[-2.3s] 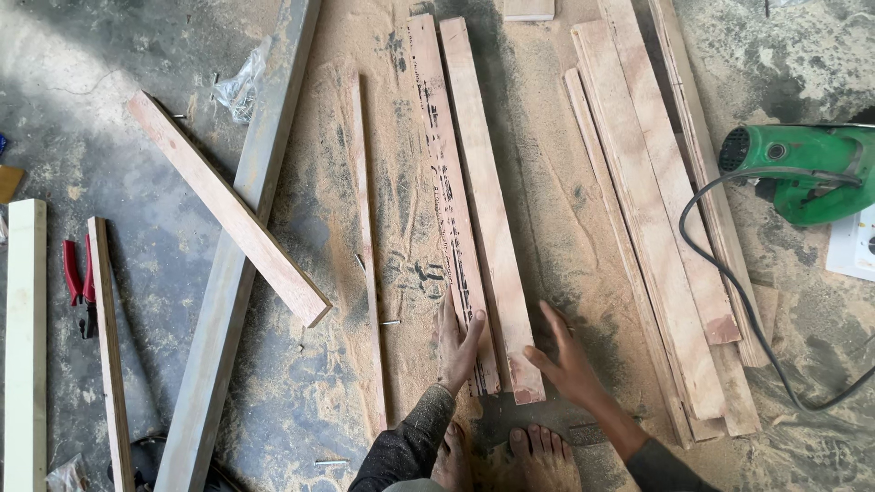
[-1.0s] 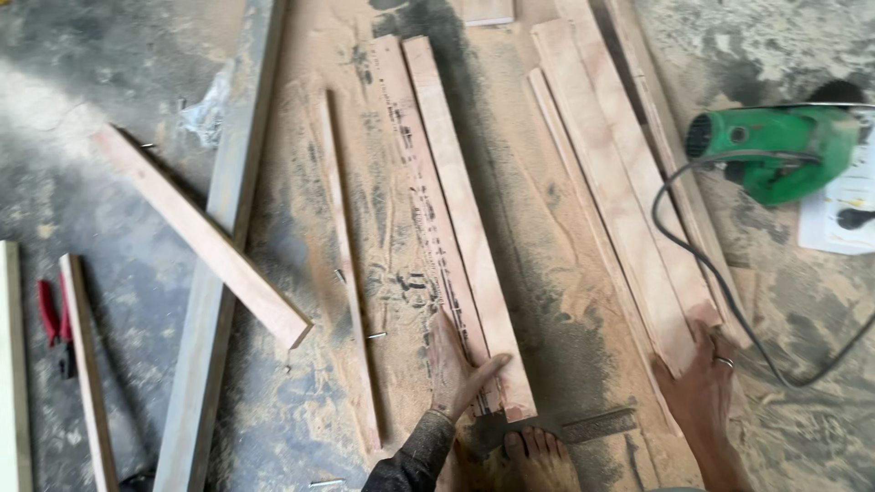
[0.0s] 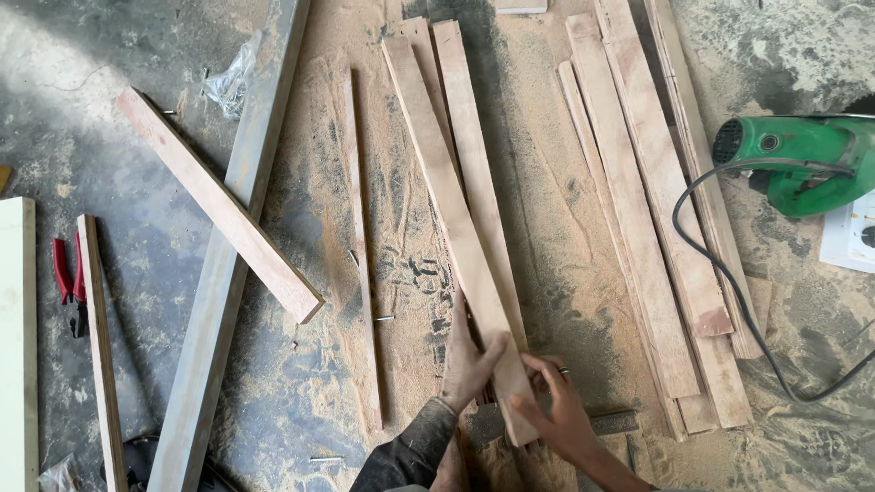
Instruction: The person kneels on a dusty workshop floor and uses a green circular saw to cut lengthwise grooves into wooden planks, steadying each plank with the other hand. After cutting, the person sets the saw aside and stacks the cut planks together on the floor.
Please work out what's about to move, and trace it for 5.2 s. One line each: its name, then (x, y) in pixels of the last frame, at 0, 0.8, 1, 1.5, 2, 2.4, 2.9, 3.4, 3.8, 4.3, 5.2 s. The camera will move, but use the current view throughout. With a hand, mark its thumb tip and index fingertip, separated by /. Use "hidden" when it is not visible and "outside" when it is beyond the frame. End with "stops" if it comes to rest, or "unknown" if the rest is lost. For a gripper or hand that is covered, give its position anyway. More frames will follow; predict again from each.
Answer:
pale wooden plank: (461, 239) (448, 223) (446, 224) (450, 222) (445, 221) (444, 224) (441, 226) (447, 204) hidden hidden hidden
wooden plank with reddish end: (660, 157) (664, 188) (638, 173) (570, 194) (482, 221) (481, 224) (482, 224) (482, 223) (482, 223) (482, 223) hidden
pale wooden plank: (632, 205) (632, 205) (632, 205) (632, 205) (632, 205) (615, 203) (493, 231) (447, 256) (453, 242) (454, 247) (457, 248)
pale wooden plank: hidden hidden (685, 236) (685, 236) (685, 236) (685, 236) (685, 236) (685, 236) (674, 234) (557, 210) (487, 241)
wooden plank with black edge: hidden hidden hidden hidden hidden hidden (643, 242) (643, 242) (643, 242) (643, 242) (618, 241)
left hand: (511, 333)/(454, 283) (488, 331)/(433, 278) (481, 330)/(433, 281) (493, 320)/(440, 274) (505, 328)/(442, 280) (505, 330)/(441, 279) (499, 317)/(436, 274) (486, 322)/(422, 279) (483, 317)/(427, 266) (484, 306)/(426, 266) (489, 308)/(423, 266)
right hand: (514, 401)/(525, 363) (676, 313)/(718, 298) (645, 325)/(679, 305) (559, 380)/(608, 338) (561, 366)/(595, 327) (614, 353)/(654, 324) (509, 404)/(532, 364) (667, 331)/(722, 311) (682, 324)/(740, 309) (569, 338)/(593, 315) (630, 341)/(646, 323)

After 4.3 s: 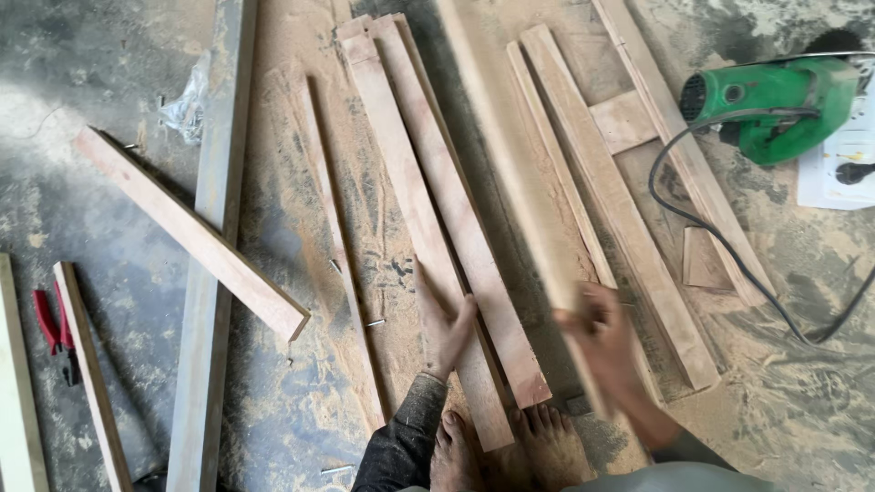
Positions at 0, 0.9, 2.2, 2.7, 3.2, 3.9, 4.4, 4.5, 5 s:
pale wooden plank: (524, 191) (460, 232) (475, 226) (475, 226) (475, 226) hidden hidden hidden hidden
wooden plank with black edge: (619, 208) (596, 212) (418, 243) (401, 195) (421, 243) (428, 243) stops
long pale wooden plank: (674, 134) (674, 134) (642, 119) (639, 123) (627, 150) (464, 218) stops
left hand: (473, 296)/(410, 264) (476, 297)/(406, 264) (456, 308)/(409, 280) (449, 305)/(407, 280) (458, 317)/(426, 299) (436, 288)/(416, 271) (440, 295)/(427, 282) (440, 293)/(427, 284) (454, 289)/(432, 279)
right hand: (559, 315)/(581, 290) (622, 310)/(636, 290) (660, 290)/(690, 275) (674, 294)/(697, 282) (623, 288)/(663, 251) (514, 378)/(539, 328) (507, 398)/(527, 341) (513, 391)/(531, 337) (487, 352)/(516, 290)

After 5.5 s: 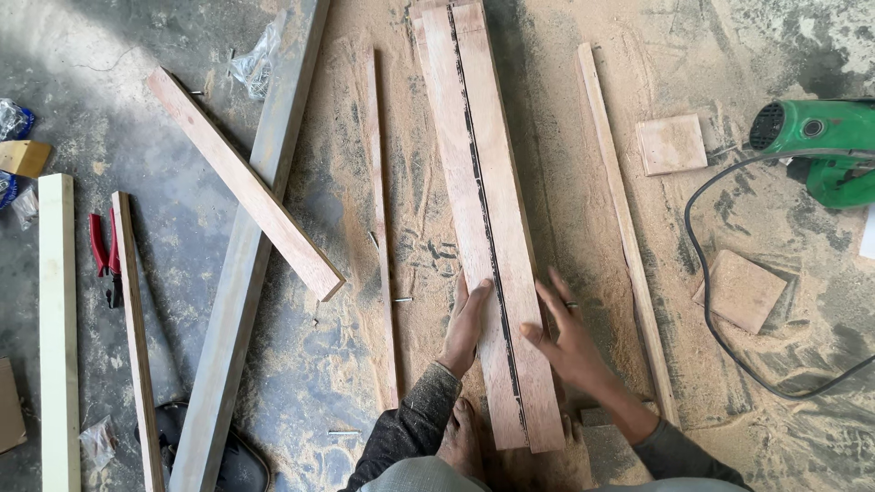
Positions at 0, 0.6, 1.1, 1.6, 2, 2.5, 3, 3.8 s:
wooden plank with black edge: (470, 230) (471, 232) (472, 231) (472, 233) (471, 226) (476, 222) (478, 223) (471, 208)
long pale wooden plank: (507, 228) (506, 229) (509, 228) (508, 229) (509, 228) (511, 224) (518, 220) (531, 193)
left hand: (484, 286)/(459, 274) (503, 291)/(448, 254) (504, 292)/(455, 252) (483, 294)/(443, 268) (487, 319)/(468, 309) (499, 322)/(478, 303) (496, 323)/(463, 288) (491, 336)/(460, 298)
right hand: (526, 330)/(542, 282) (511, 375)/(545, 309) (525, 360)/(545, 299) (552, 339)/(572, 299) (544, 355)/(550, 337) (539, 345)/(537, 333) (559, 336)/(546, 336) (571, 346)/(568, 359)

